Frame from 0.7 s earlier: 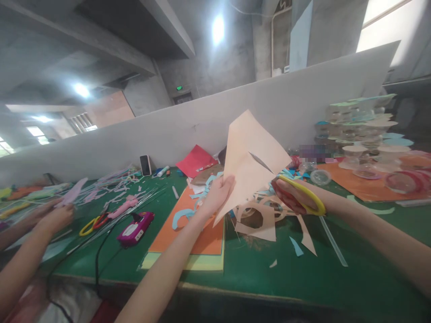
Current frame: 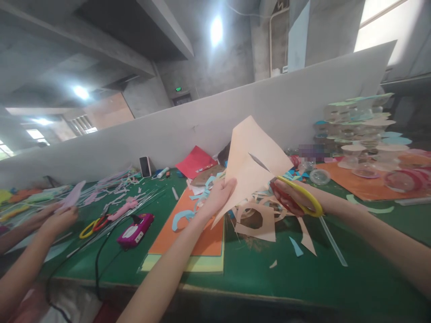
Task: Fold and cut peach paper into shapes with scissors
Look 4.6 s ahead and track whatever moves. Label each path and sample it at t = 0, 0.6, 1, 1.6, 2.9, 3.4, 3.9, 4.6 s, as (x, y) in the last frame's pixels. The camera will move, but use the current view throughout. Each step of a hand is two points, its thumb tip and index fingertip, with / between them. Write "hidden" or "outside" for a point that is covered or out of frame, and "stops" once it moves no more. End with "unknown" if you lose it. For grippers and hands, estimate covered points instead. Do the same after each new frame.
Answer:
peach paper sheet: (249, 166) (253, 166) (254, 168) (253, 171) (257, 177) (255, 183) (258, 186) (260, 190)
left hand: (238, 179)/(235, 191) (242, 181)/(238, 194) (243, 183)/(235, 197) (243, 182)/(244, 190) (250, 189)/(247, 200) (244, 183)/(248, 187) (251, 188)/(253, 194) (254, 190)/(255, 196)
right hand: (273, 182)/(283, 200) (271, 184)/(284, 201) (274, 185)/(286, 204) (271, 187)/(287, 205) (271, 194)/(287, 204) (270, 197)/(285, 204) (267, 190)/(281, 199) unknown

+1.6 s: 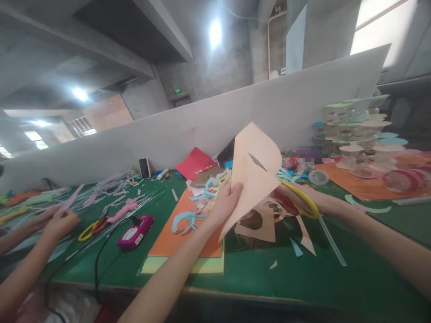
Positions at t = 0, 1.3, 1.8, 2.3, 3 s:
peach paper sheet: (253, 172) (257, 178) (255, 184) (258, 187) (259, 191)
left hand: (243, 183)/(244, 191) (250, 190)/(247, 201) (244, 184)/(248, 188) (251, 189)/(253, 195) (254, 191)/(255, 197)
right hand: (270, 188)/(287, 206) (271, 195)/(286, 204) (270, 198)/(285, 204) (267, 191)/(280, 200) unknown

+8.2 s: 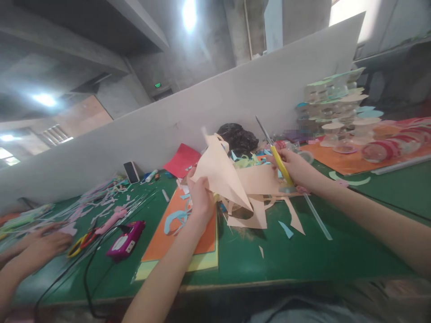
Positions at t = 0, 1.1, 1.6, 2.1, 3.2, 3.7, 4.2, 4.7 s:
yellow and red handled scissors: (275, 153) (285, 147) (280, 164) (275, 177) (274, 194) stops
peach paper sheet: (221, 172) (221, 175) (221, 175) (222, 175) (239, 187) (246, 186) (245, 168) (248, 179)
peach paper offcut: (259, 180) (271, 183) (281, 209) stops
left hand: (209, 177)/(195, 165) (211, 174)/(204, 165) unknown
right hand: (264, 159)/(273, 162) (268, 149)/(279, 162) unknown

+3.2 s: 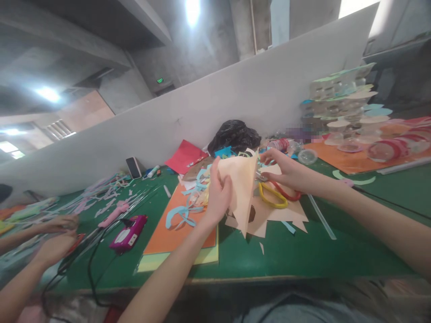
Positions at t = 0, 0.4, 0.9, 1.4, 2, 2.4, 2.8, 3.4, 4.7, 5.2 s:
peach paper sheet: (240, 184) (247, 183) (247, 165) (249, 176) (255, 184) (273, 185) (266, 163) (249, 163) (254, 150) (251, 167)
left hand: (230, 175)/(216, 160) (231, 177)/(235, 166) (218, 175)/(213, 165) (222, 180)/(215, 167) (233, 177)/(231, 170) (249, 182)/(249, 176) (253, 182)/(259, 181) (231, 178)/(230, 166) (234, 171)/(235, 167) (231, 177)/(224, 172)
right hand: (261, 174)/(259, 164) (266, 174)/(262, 168) (273, 158)/(272, 157) unknown

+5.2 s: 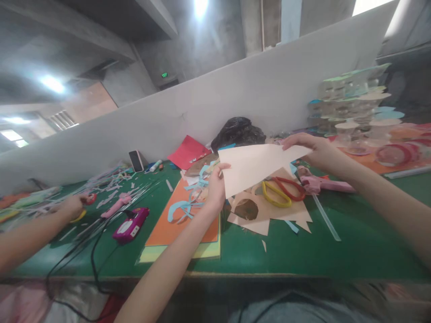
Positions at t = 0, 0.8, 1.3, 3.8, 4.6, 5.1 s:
peach paper sheet: (256, 165) (257, 142) (254, 150) (258, 155) (283, 150) (280, 151)
left hand: (235, 174)/(228, 168) (229, 162)/(229, 164) (230, 166)/(217, 156) (228, 166)/(229, 173) (238, 170)/(240, 176) (238, 170)/(241, 173)
right hand: (297, 159)/(287, 151) (284, 146)/(284, 153) unknown

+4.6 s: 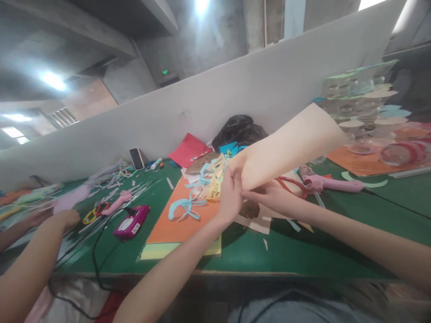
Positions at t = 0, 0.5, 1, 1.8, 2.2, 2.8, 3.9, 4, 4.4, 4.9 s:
peach paper sheet: (286, 148) (283, 149) (282, 136) (265, 136) (265, 138) (265, 147) (267, 160) (268, 161) (270, 161) (273, 160)
left hand: (240, 168)/(241, 175) (240, 168)/(243, 171) (247, 169)/(244, 175) (254, 171)/(245, 182) (253, 169)/(244, 183) (256, 173)/(248, 185) (243, 169)/(244, 172) (244, 170)/(243, 174) (246, 171)/(245, 175) (245, 171)/(248, 177)
right hand: (240, 196)/(238, 196) (246, 190)/(253, 198) (250, 181)/(260, 190) (276, 151)/(284, 161) (278, 150)/(284, 161) (291, 142)/(295, 149) (300, 138)/(302, 144) (300, 138)/(301, 144) (286, 144)/(282, 148) (277, 147)/(275, 151)

